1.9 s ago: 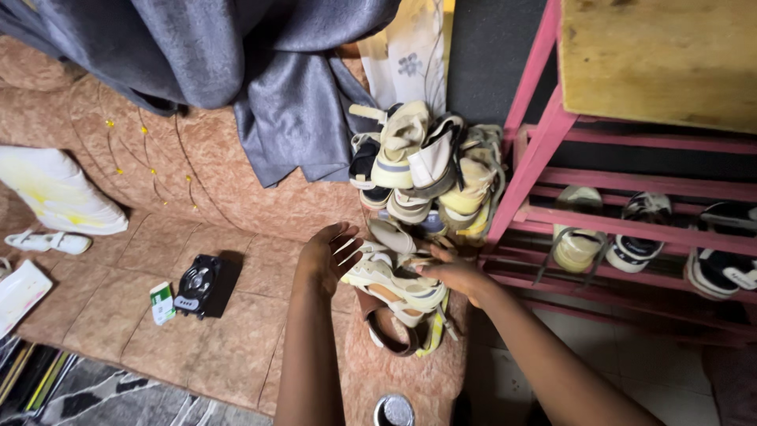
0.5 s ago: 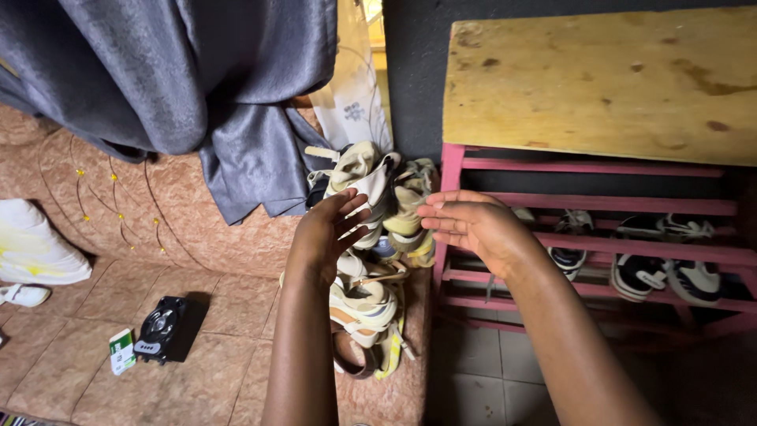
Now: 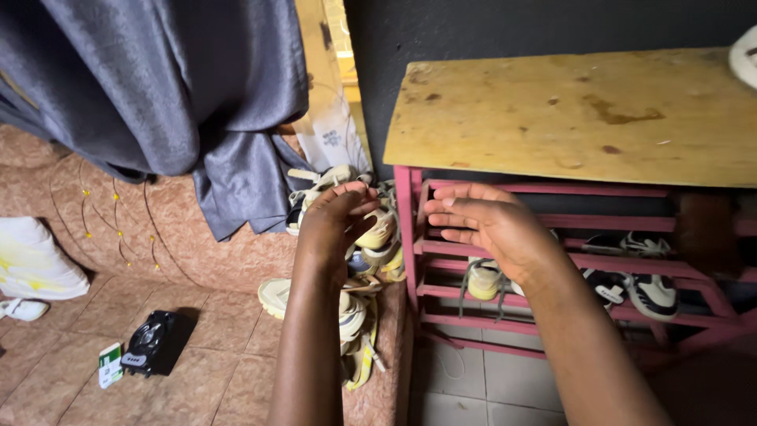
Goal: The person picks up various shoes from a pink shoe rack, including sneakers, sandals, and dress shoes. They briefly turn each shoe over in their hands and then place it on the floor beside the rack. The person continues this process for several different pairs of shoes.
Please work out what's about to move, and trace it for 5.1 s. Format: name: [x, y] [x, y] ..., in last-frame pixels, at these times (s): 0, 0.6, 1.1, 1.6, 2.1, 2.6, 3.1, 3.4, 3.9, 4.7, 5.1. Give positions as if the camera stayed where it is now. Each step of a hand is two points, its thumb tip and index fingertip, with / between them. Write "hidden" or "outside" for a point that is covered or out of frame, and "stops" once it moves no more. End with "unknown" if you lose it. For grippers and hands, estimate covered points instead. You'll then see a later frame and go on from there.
left hand: [355, 190]/[361, 188] [438, 162]/[446, 167] [495, 155]/[490, 150] [453, 135]/[457, 127] [456, 107]/[463, 105] [481, 114]/[489, 108] [564, 97]/[572, 103] [596, 94]/[603, 95] [628, 102]/[627, 104] [716, 203]/[711, 217] [635, 213]/[633, 219]
right hand: [454, 199]/[438, 197] [580, 159]/[553, 161] [654, 154]/[623, 152] [622, 120]/[600, 119] [599, 118]/[578, 110] [630, 122]/[606, 116] [705, 121]/[672, 118] outside/[748, 120] outside outside [726, 246]/[709, 243]

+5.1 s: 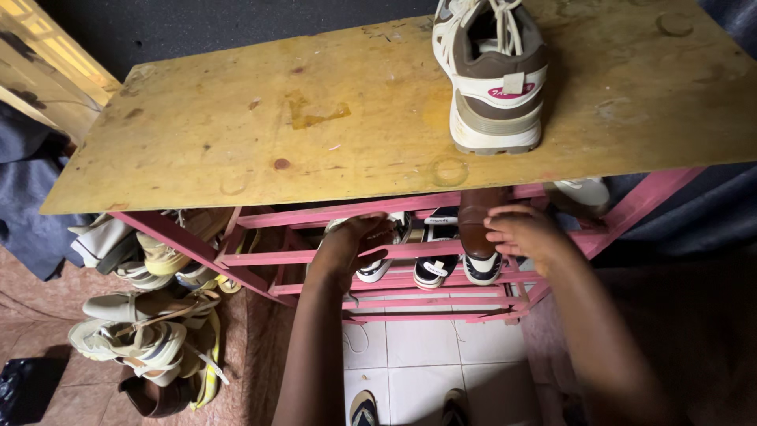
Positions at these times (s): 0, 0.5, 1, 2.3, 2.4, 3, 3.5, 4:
brown leather dress shoe: [479, 221] [479, 221] [489, 217] [385, 334] [366, 349] [160, 374] [3, 322] outside
left hand: [372, 215]/[386, 216] [368, 219]/[379, 219] [362, 218]/[374, 220] [369, 314]/[377, 246] [366, 318]/[373, 252] [294, 292]/[314, 236] [187, 289]/[228, 196] [138, 230]/[158, 170]
right hand: [490, 222]/[490, 215] [497, 235]/[502, 239] [493, 229]/[492, 231] [463, 245]/[447, 232] [450, 250]/[434, 236] [409, 211]/[398, 199] [343, 165]/[348, 159] [239, 155]/[274, 152]

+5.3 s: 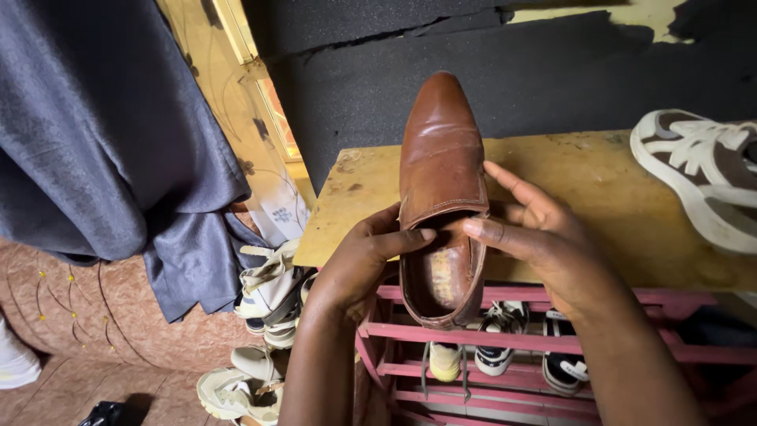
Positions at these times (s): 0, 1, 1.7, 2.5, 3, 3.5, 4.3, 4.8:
brown leather dress shoe: [442, 199] [485, 203] [455, 208] [362, 221] [317, 221] [298, 225] [263, 215] [244, 219]
left hand: [425, 237]/[423, 207] [481, 236]/[445, 215] [454, 251]/[411, 232] [316, 246]/[326, 238] [268, 250]/[293, 229] [268, 273]/[290, 236] [247, 256]/[256, 223] [225, 254]/[230, 227]
right hand: [476, 225]/[491, 176] [536, 208]/[516, 177] [505, 203]/[488, 181] [402, 213]/[399, 199] [355, 228]/[361, 203] [324, 240]/[341, 208] [291, 253]/[308, 227] [277, 260]/[295, 246]

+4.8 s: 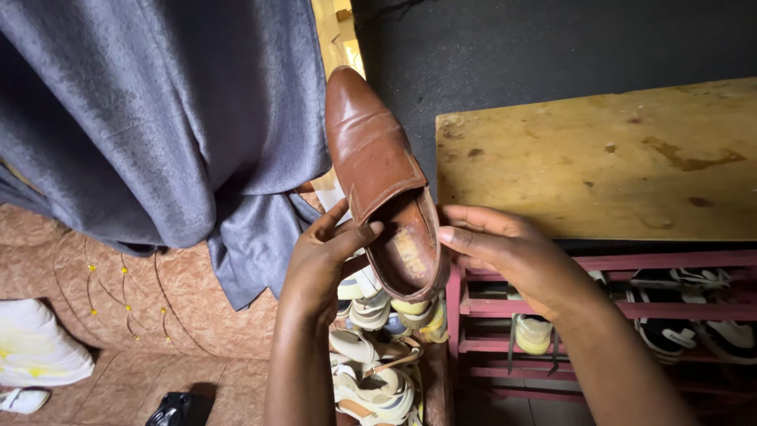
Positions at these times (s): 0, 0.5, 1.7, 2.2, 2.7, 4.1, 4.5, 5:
brown leather dress shoe: [384, 187] [368, 198] [393, 245] [401, 252] [412, 254] [421, 253] stops
left hand: [374, 228]/[350, 200] [361, 233]/[348, 213] [379, 246]/[394, 249] [388, 243]/[394, 249] [406, 249]/[411, 248] [404, 244]/[403, 242] [412, 244]/[417, 243] [408, 248]/[411, 245]
right hand: [450, 231]/[436, 218] [414, 251]/[410, 235] [416, 253]/[410, 263] [442, 235]/[433, 254] [449, 242]/[445, 262] [450, 260]/[442, 265] [449, 263]/[442, 265] [443, 265]/[436, 267]

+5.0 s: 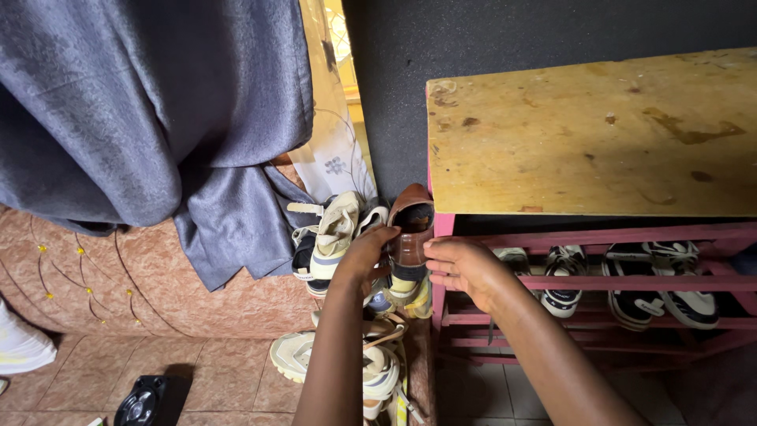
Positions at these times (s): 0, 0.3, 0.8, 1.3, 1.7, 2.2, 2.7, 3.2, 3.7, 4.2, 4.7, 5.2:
brown leather dress shoe: [410, 230] [407, 246] stops
left hand: [394, 228]/[396, 225] [372, 213]/[372, 211] [392, 203]/[403, 178] [468, 173]/[476, 160] [508, 178]/[510, 167] [505, 179]/[508, 166] [481, 194]/[488, 182] [506, 203]/[514, 188] [545, 177]/[554, 163] [735, 184]/[729, 173] outside outside
right hand: [432, 245]/[423, 247] [430, 238]/[414, 237] [457, 220]/[430, 204] [580, 184]/[534, 175] [639, 167]/[590, 165] [651, 160]/[601, 160] [632, 178]/[588, 170] [669, 197]/[624, 185] [729, 193]/[670, 184] outside outside outside

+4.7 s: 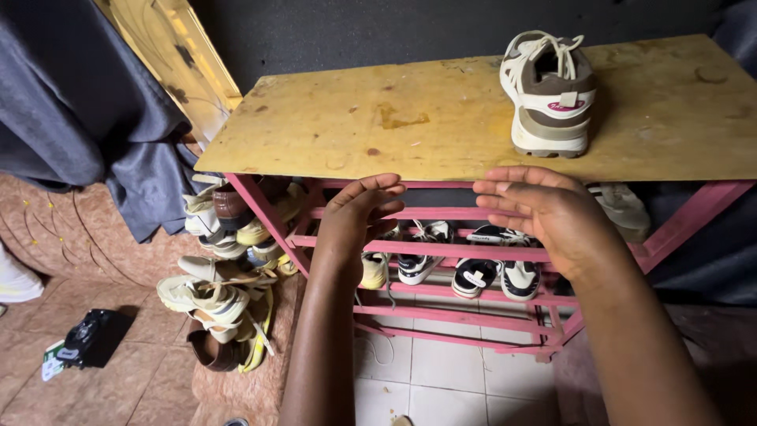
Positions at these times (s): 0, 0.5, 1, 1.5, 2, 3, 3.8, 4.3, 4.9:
grey-green sneaker with pale sole: [621, 211] [621, 211] [621, 211] [621, 211] [621, 211] hidden hidden hidden [540, 230]
left hand: [378, 191]/[393, 181] [392, 186]/[407, 180] [394, 187]/[407, 189] [427, 201]/[435, 203] [474, 215]/[482, 214] [473, 216]/[477, 221] [469, 197]/[474, 209] [468, 197]/[469, 204] [472, 196]/[474, 201]
right hand: [509, 183]/[490, 178] [493, 183]/[478, 180] [481, 181]/[471, 175] [487, 208]/[495, 200] [544, 227]/[532, 220] [578, 235]/[584, 211] [568, 237]/[597, 211] [575, 241]/[593, 223] [546, 242]/[557, 210]

